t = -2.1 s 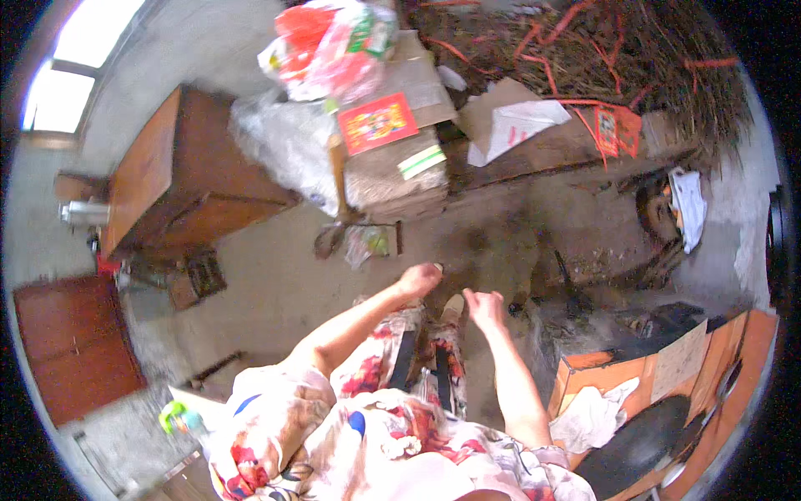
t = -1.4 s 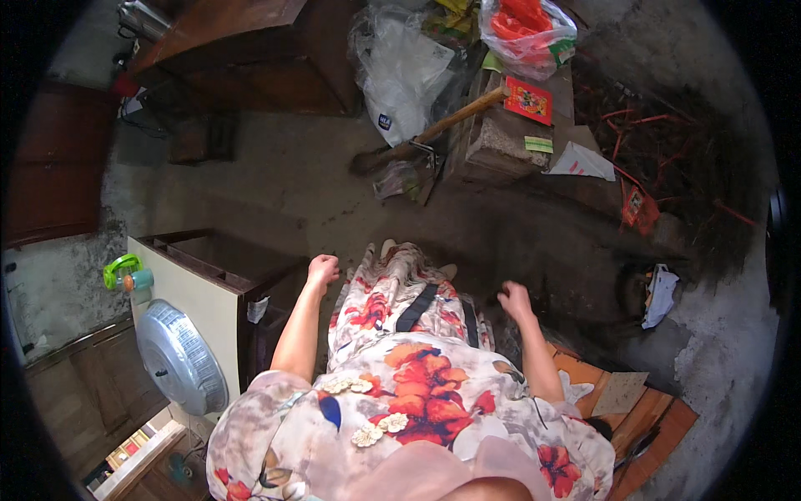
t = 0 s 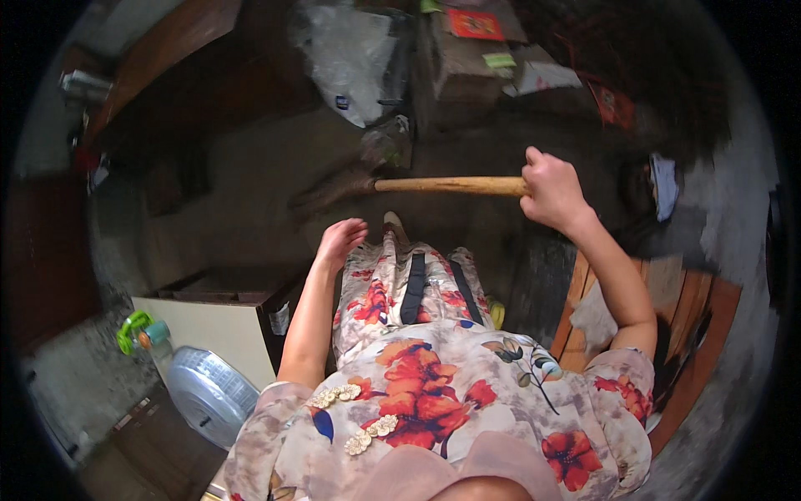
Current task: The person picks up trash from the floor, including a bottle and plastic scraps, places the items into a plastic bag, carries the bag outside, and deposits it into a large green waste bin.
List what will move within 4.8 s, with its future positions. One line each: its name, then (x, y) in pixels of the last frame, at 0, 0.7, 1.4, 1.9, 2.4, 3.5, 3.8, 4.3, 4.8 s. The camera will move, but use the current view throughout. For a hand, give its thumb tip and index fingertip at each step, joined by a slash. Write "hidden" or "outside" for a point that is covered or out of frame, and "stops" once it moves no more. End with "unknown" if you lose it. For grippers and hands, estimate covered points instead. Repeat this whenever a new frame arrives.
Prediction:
wooden-handled straw broom: (413, 185) (494, 227) (460, 212) (454, 208) (527, 158) (526, 174) (565, 159) (566, 189) (560, 192)
black iron fire tongs: (558, 235) (558, 235) (558, 235) (566, 170) (644, 96) (647, 73) (645, 74) (646, 74) (649, 93)
left hand: (356, 222)/(363, 224) (519, 197)/(518, 198) (541, 214)/(551, 213) (558, 189)/(550, 184) (602, 74)/(590, 71) (601, 45)/(590, 45) (598, 41)/(587, 39) (603, 48)/(592, 46) (610, 63)/(598, 59)
right hand: (534, 192)/(537, 189) (523, 310)/(529, 315) (496, 230)/(486, 238) (483, 227)/(478, 231) (570, 192)/(555, 179) (557, 175)/(552, 168) (603, 182)/(594, 168) (571, 196)/(568, 197) (562, 187)/(559, 190)

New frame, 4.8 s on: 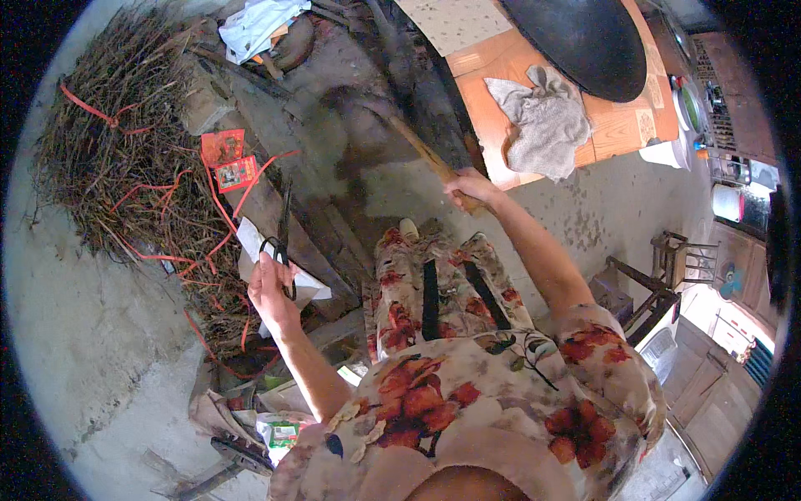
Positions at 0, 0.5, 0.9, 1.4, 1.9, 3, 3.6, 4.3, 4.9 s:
wooden-handled straw broom: (408, 135) (401, 142) (380, 121) (389, 123) (392, 131) (403, 168) (500, 276) (451, 407) (400, 379)
black iron fire tongs: (284, 232) (297, 224) (297, 232) (331, 179) (353, 135) hidden hidden hidden hidden
left hand: (260, 256)/(277, 280) (279, 251)/(292, 274) (284, 252)/(296, 276) (335, 206)/(337, 226) (378, 142)/(382, 147) (418, 300)/(419, 296) (548, 326)/(549, 324) (504, 346)/(503, 340) (456, 306)/(458, 306)
right hand: (444, 189)/(450, 193) (433, 192)/(440, 198) (418, 197)/(416, 193) (423, 200)/(420, 195) (460, 211)/(445, 204) (485, 205)/(474, 207) (562, 241)/(555, 238) (439, 406)/(434, 400) (343, 396)/(350, 397)

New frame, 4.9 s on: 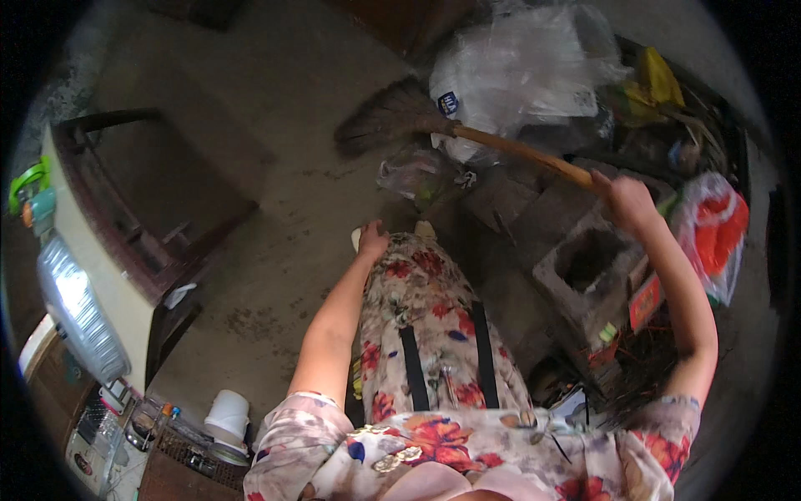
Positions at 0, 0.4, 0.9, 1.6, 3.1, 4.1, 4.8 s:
clear plastic bag with red print and green scraps: (419, 175) (419, 175) (441, 181) (360, 303) (276, 439) (189, 444) (152, 450)
left hand: (385, 235)/(374, 223) (391, 172)/(384, 182) (437, 218)/(434, 216) (330, 387)/(318, 395) (283, 486)/(270, 471) (205, 470)/(208, 467) (175, 479)/(167, 472)
right hand: (615, 202)/(596, 171) (626, 228)/(606, 186) (609, 206)/(594, 183) (415, 264)/(412, 239) (243, 391)/(236, 381) (156, 410)/(164, 419) (125, 422)/(129, 426)

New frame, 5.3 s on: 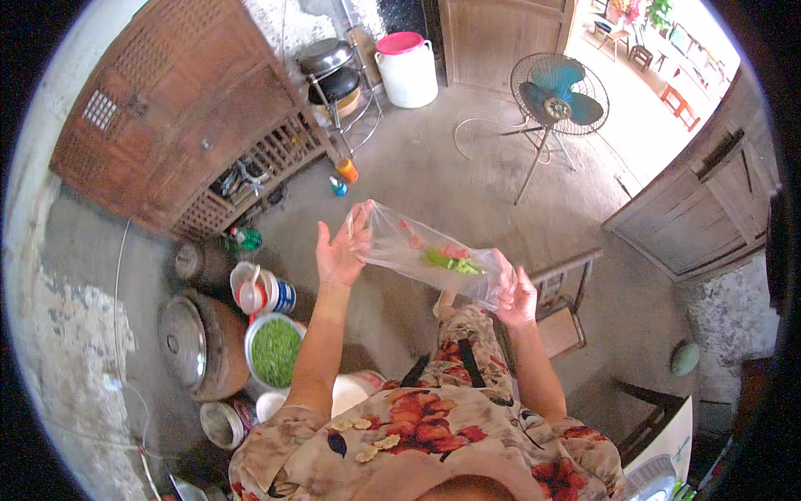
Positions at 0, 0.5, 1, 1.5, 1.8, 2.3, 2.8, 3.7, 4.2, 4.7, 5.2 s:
clear plastic bag with red print and green scraps: (429, 256) (408, 141) (405, 83) (412, 53) (415, 53) (431, 63) (490, 110) (610, 132) (629, 132) (668, 118) (662, 98)
wooden door leaf with latch bar: (701, 200) (701, 200) (701, 200) (701, 200) (701, 200) (701, 200) (701, 200) (701, 200) (733, 167) (738, 159) (738, 159)
left hand: (321, 220)/(362, 207) (337, 114)/(357, 130) (338, 36)/(335, 39) outside outside (337, 3)/(334, 2) (481, 103)/(491, 99) (681, 124)/(686, 120) (691, 149)/(695, 146) (670, 108)/(671, 106) (647, 112)/(639, 105)
right hand: (526, 268)/(497, 254) (467, 127)/(453, 125) (456, 62)/(451, 62) (448, 41)/(445, 39) (454, 44)/(452, 45) (461, 72)/(460, 71) (513, 125)/(510, 119) (637, 152)/(627, 153) (647, 133)/(643, 136) (677, 126)/(672, 127) (682, 86)/(678, 88)

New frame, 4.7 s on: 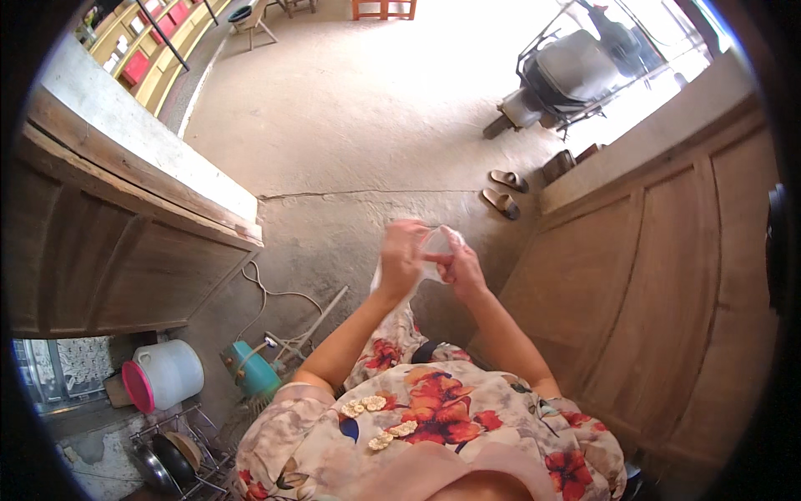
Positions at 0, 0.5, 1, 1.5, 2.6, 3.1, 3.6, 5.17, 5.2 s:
clear plastic bag with red print and green scraps: (432, 254) (374, 140) (294, 101) (237, 84) (154, 107) (121, 120) (92, 143) (55, 202) (56, 203)
left hand: (424, 243)/(422, 230) (370, 186)/(350, 179) (255, 110)/(262, 109) (202, 103)/(203, 99) (149, 135)/(147, 138) (108, 140)/(109, 138) (75, 157)/(77, 154) (53, 203)/(54, 215) (54, 204)/(54, 215)
right hand: (453, 237)/(441, 229) (395, 90)/(387, 92) (330, 54)/(325, 64) (279, 51)/(271, 54) (159, 82)/(157, 88) (129, 105)/(129, 110) (101, 139)/(100, 138) (69, 183)/(71, 184) (69, 184)/(71, 184)

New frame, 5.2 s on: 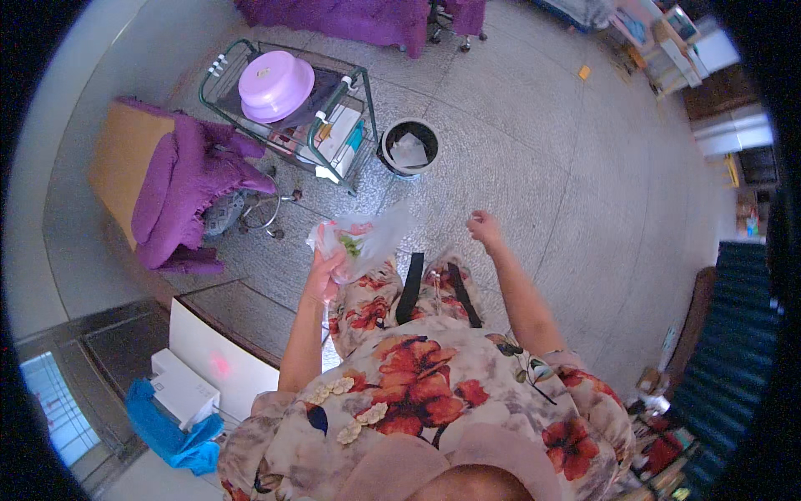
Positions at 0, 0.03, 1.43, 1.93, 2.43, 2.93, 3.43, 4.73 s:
clear plastic bag with red print and green scraps: (360, 244) (362, 237) (408, 233) (408, 246) (415, 257) (419, 266) stops
small blue waste bin with white rim: (408, 148) (408, 148) (440, 169) (442, 211) (451, 214) (451, 223) stops
left hand: (343, 257)/(324, 230) (344, 253)/(324, 227) (428, 256)/(425, 253) (442, 258)/(438, 256) (446, 263)/(441, 263) (446, 274)/(438, 277) (450, 278)/(447, 280) (452, 273)/(455, 269)
right hand: (464, 223)/(470, 215) (469, 215)/(475, 207) (433, 137)/(411, 139) (410, 198)/(412, 197) (415, 219)/(412, 215) (413, 233)/(411, 229) (414, 240)/(411, 235) (413, 233)/(412, 228)

